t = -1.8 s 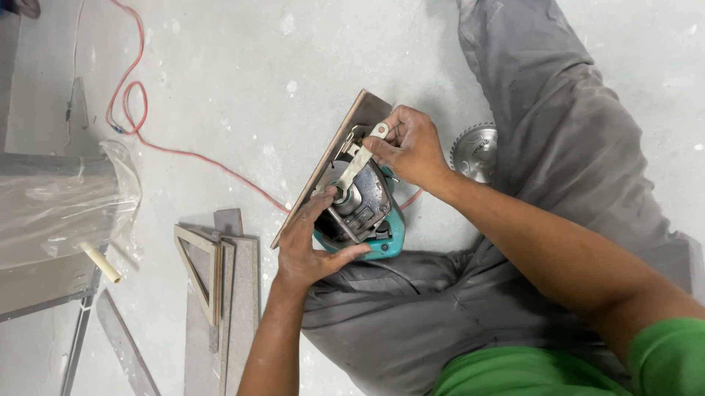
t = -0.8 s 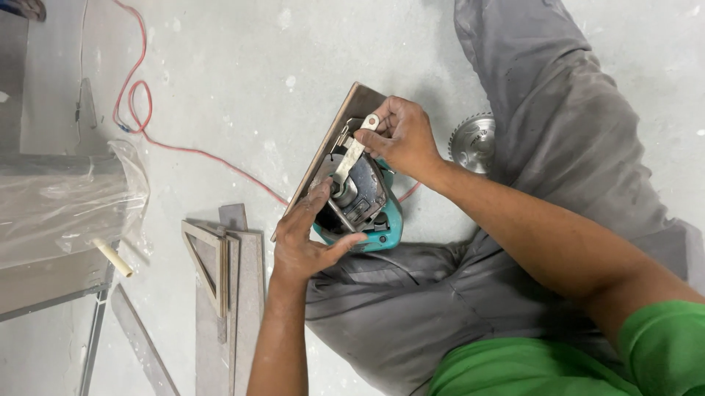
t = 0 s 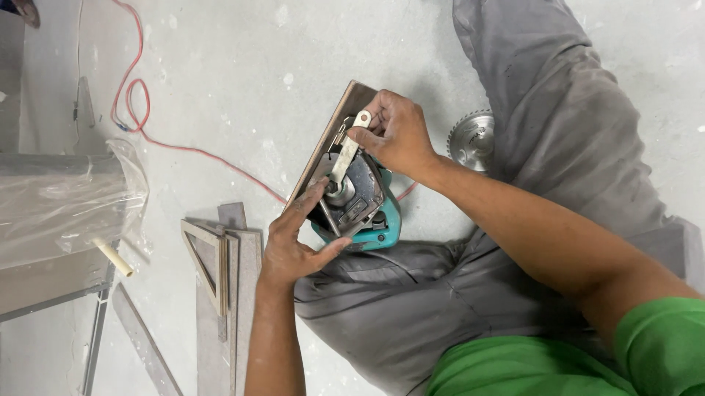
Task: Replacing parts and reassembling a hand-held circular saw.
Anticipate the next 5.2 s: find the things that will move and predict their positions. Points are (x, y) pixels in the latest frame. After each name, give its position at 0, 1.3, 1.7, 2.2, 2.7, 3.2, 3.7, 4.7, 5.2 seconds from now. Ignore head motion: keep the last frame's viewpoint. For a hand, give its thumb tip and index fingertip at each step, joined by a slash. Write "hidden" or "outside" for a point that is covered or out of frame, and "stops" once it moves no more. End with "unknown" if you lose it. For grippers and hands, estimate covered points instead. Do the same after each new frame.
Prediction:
teal circular saw with wooden base board: (352, 190) (352, 196) (357, 176) (362, 180) (354, 203) (346, 190) (359, 182) (355, 187) (339, 190)
flat metal spanner: (348, 148) (343, 166) (349, 164) (341, 160) (355, 158) (354, 152) (352, 145) (346, 146) (332, 149)
left hand: (352, 238)/(321, 183) (354, 219)/(338, 189) (346, 183)/(345, 177) (363, 206)/(360, 204) (376, 241)/(358, 229) (374, 232)/(355, 230) (358, 236)/(343, 227) (386, 215)/(352, 220) (367, 200)/(349, 219)
right hand: (352, 131)/(366, 123) (352, 135)/(372, 126) (354, 142)/(361, 127) (340, 138)/(353, 127) (354, 144)/(347, 110) (357, 135)/(370, 110) (361, 121)/(369, 99) (356, 118)/(362, 85) (356, 85)/(346, 101)

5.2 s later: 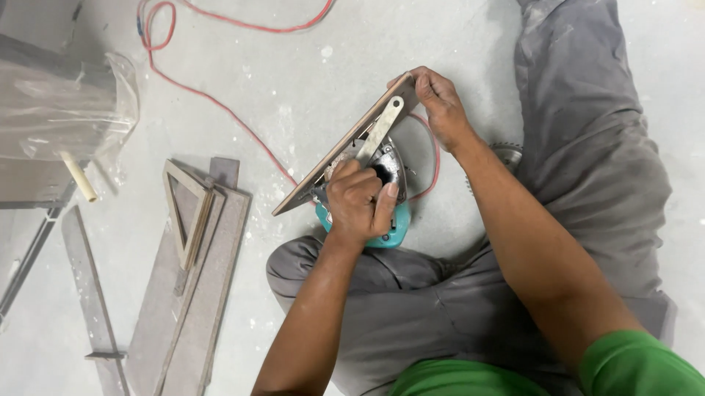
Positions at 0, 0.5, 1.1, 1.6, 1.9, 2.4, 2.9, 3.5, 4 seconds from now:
teal circular saw with wooden base board: (369, 174) (359, 173) (375, 195) (374, 194) (373, 202) (388, 188) (385, 195) (386, 193) (390, 197)
flat metal spanner: (379, 131) (378, 130) (392, 148) (393, 148) (390, 153) (386, 155) (377, 163) (385, 157) (402, 139)
left hand: (399, 191)/(371, 205) (388, 181)/(379, 201) (399, 197)/(376, 215) (388, 184)/(382, 213) (383, 190)/(379, 215) (394, 212)/(361, 221) (369, 183)/(360, 208) (362, 174)/(361, 198) (403, 216)/(396, 234)
right hand: (418, 76)/(396, 90) (406, 86)/(403, 96) (413, 100)/(408, 104) (412, 101)/(408, 105) (411, 107)/(406, 109) (415, 112)/(412, 125) (386, 138)/(394, 145) (390, 137)/(400, 142) (432, 97)/(428, 104)

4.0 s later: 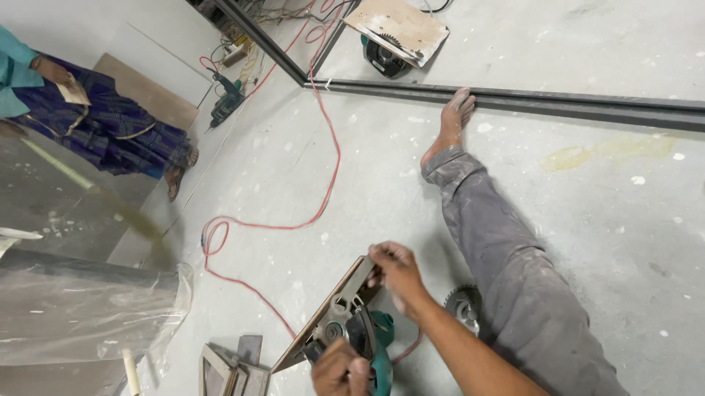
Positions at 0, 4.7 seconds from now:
left hand: (356, 353)/(358, 373) outside
right hand: (373, 252)/(371, 257) (424, 304)/(428, 282)

